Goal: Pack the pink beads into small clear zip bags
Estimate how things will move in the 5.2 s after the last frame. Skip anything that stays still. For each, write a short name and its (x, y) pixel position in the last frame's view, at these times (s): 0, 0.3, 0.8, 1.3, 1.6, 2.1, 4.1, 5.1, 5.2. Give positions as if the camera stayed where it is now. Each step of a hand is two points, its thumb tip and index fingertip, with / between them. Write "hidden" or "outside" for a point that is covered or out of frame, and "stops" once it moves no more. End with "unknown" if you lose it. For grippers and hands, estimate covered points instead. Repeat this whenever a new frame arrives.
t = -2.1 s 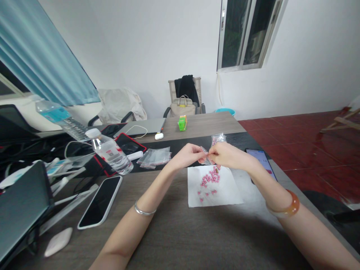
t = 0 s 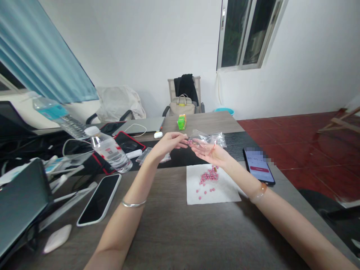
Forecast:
small clear zip bag: (196, 140) (198, 140) (198, 141) (197, 143) (197, 143) (178, 156) (165, 158) stops
small clear zip bag: (218, 140) (218, 140) (218, 140) (218, 140) (218, 140) (218, 140) (218, 140) (213, 148) (211, 149)
handful of pink beads: (200, 146) (204, 150) (206, 154) (207, 157) (208, 158) hidden hidden hidden hidden
left hand: (187, 136)/(189, 140) (189, 144)/(190, 143) (188, 143)/(189, 142) (186, 144)/(187, 144) (188, 143)/(189, 143) (174, 147)/(176, 147) (185, 168)/(187, 164) (208, 143)/(208, 151) (210, 145)/(209, 153)
right hand: (201, 145)/(194, 140) (200, 150)/(194, 142) (203, 153)/(196, 145) (203, 156)/(197, 151) (200, 149)/(200, 154) (192, 169)/(197, 175) unknown

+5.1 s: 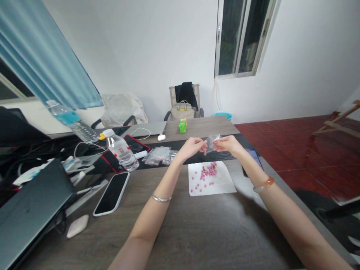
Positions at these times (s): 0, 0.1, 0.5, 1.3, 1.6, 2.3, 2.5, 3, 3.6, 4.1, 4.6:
small clear zip bag: (210, 144) (209, 145) (208, 149) (209, 154) (209, 153) (204, 151) (204, 151) (207, 151) (203, 147) stops
handful of pink beads: hidden hidden (207, 155) (210, 162) (211, 162) (204, 158) (204, 157) (205, 154) (206, 152) (211, 153) (213, 157)
left hand: (207, 142)/(207, 149) (208, 143)/(208, 151) (212, 144)/(210, 154) (209, 148)/(205, 153) (209, 149)/(205, 154) (200, 148)/(199, 155) (202, 150)/(202, 157) (208, 147)/(204, 156) (197, 150)/(198, 148) (196, 145)/(198, 144) (195, 143)/(197, 142)
right hand: (212, 144)/(212, 145) (209, 145)/(210, 146) (206, 151)/(210, 152) (210, 150)/(210, 151) (210, 151)/(211, 151) (206, 149)/(210, 150) (204, 151)/(206, 149) (205, 153)/(201, 151) (209, 155)/(202, 148) (209, 155)/(202, 148) (208, 154)/(202, 152)

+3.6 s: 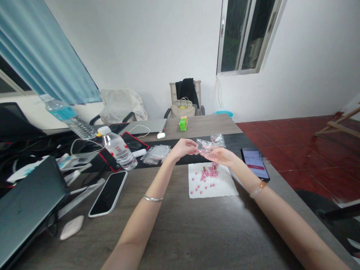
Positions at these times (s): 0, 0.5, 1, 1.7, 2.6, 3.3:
small clear zip bag: (204, 146) (205, 144) (203, 144) (172, 156) hidden hidden
handful of pink beads: (208, 151) (212, 153) (214, 157) (205, 170) (204, 177) hidden
left hand: (198, 150)/(199, 148) (197, 144)/(199, 143) (196, 142)/(198, 141) (172, 144)/(173, 144) (181, 150)/(172, 145) (181, 150)/(174, 142)
right hand: (210, 155)/(203, 147) (210, 155)/(203, 148) (209, 154)/(203, 151) (201, 164)/(204, 169) (211, 174)/(207, 177) (213, 172)/(208, 175)

